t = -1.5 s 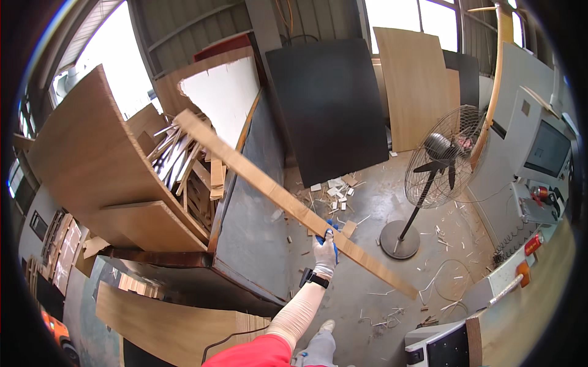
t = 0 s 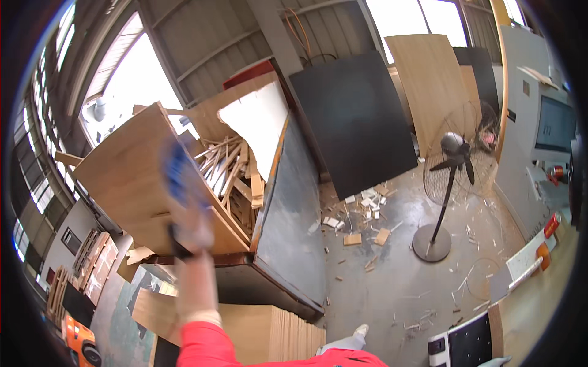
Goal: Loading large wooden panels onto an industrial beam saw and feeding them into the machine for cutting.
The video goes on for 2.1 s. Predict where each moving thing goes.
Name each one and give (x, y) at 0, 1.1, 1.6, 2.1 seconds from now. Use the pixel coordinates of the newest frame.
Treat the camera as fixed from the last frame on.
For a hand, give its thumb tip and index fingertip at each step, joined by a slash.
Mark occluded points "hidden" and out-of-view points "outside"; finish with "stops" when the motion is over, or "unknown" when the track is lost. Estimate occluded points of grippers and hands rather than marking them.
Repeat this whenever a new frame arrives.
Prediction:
left hand: (200, 173)/(189, 146) (498, 289)/(497, 287) (495, 264)/(494, 263) (490, 278)/(489, 275)

